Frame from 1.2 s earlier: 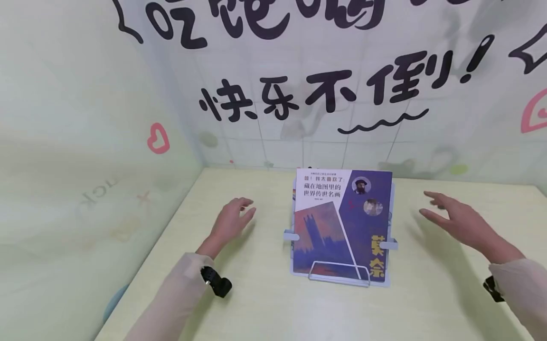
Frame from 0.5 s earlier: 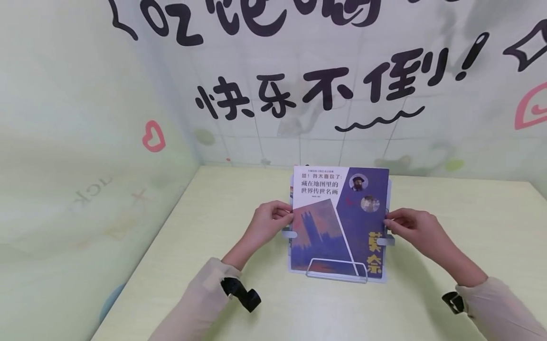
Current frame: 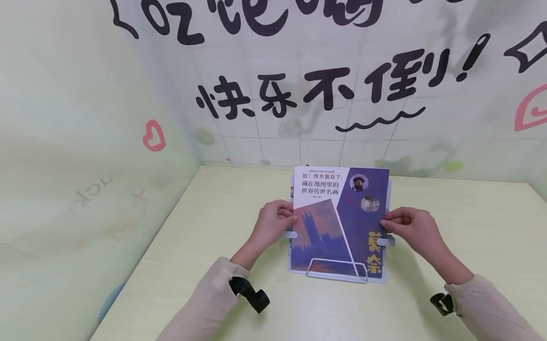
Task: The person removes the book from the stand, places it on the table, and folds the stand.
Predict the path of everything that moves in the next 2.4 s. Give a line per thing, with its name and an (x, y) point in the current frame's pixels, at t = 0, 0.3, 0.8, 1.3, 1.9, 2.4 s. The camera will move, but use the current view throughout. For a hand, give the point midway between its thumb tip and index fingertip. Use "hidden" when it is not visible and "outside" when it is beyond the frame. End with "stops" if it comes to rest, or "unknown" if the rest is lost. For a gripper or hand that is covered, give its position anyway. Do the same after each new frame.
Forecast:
purple and white book: (339, 221) (342, 215) (343, 208) (347, 203) (358, 182) (393, 177)
left hand: (289, 213) (290, 211) (292, 204) (293, 200) (295, 182) (322, 178)
right hand: (375, 222) (379, 217) (380, 208) (383, 204) (397, 187) (437, 185)

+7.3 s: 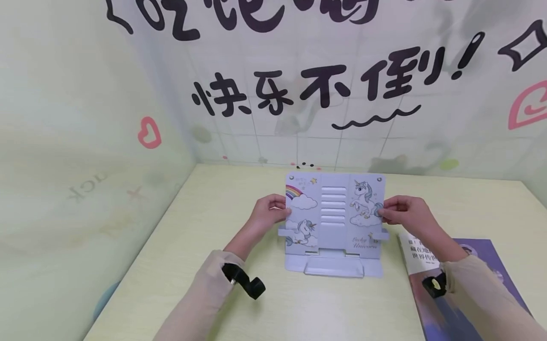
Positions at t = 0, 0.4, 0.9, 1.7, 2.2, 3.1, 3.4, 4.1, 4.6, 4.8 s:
left hand: (282, 207) (282, 210) (289, 216) (292, 224) (292, 223) (294, 226) (299, 234) (325, 246) (299, 221) (293, 197)
right hand: (372, 209) (365, 197) (353, 184) (361, 200) (345, 240) (345, 238) (344, 231) (348, 220) (347, 229) (338, 234)

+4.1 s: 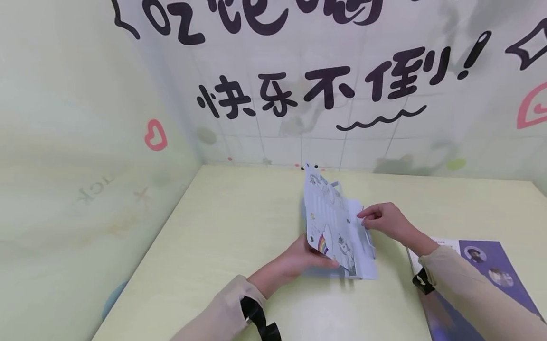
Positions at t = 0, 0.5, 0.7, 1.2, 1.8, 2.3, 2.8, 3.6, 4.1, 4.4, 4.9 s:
light blue unicorn book stand: (333, 227) (334, 228) (334, 226) (336, 218) (362, 228) (360, 228) stops
left hand: (330, 247) (303, 223) (297, 198) (307, 191) (355, 181) (316, 207) (317, 230) (328, 240) (329, 242) (332, 239) (347, 204)
right hand: (353, 221) (352, 230) (343, 235) (324, 248) (364, 240) (375, 239) (375, 240) (371, 239) (370, 239) stops

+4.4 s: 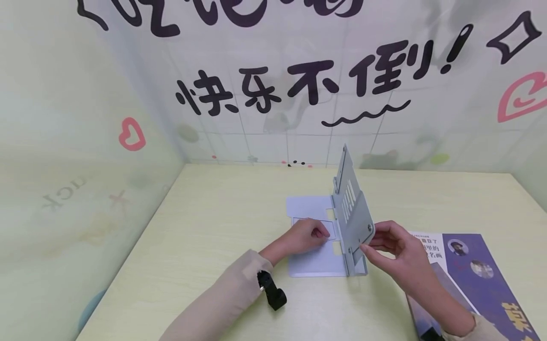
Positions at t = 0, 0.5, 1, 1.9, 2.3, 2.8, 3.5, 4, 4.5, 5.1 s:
light blue unicorn book stand: (342, 225) (342, 227) (338, 227) (316, 218) (309, 221) (308, 229) (309, 232) stops
left hand: (318, 238) (331, 204) (334, 187) (284, 200) (265, 213) (257, 230) (256, 238) stops
right hand: (355, 239) (351, 239) (341, 241) (302, 252) (285, 259) (278, 268) (277, 271) (298, 256) (350, 243) (351, 246)

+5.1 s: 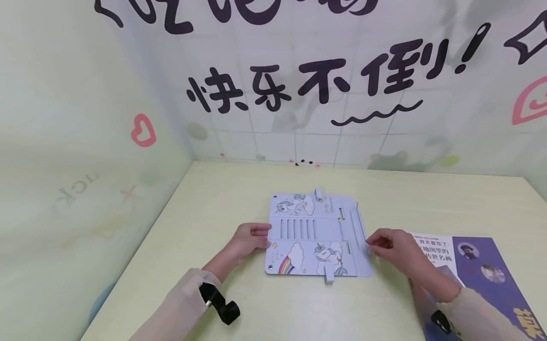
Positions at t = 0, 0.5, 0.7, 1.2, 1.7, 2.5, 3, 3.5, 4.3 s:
left hand: (263, 236) (263, 235) (263, 235) (263, 235) (263, 235) (262, 229) (294, 197) (311, 191) (311, 192)
right hand: (359, 246) (359, 247) (359, 247) (355, 248) (345, 250) (344, 254) (329, 280) (328, 284) (326, 279)

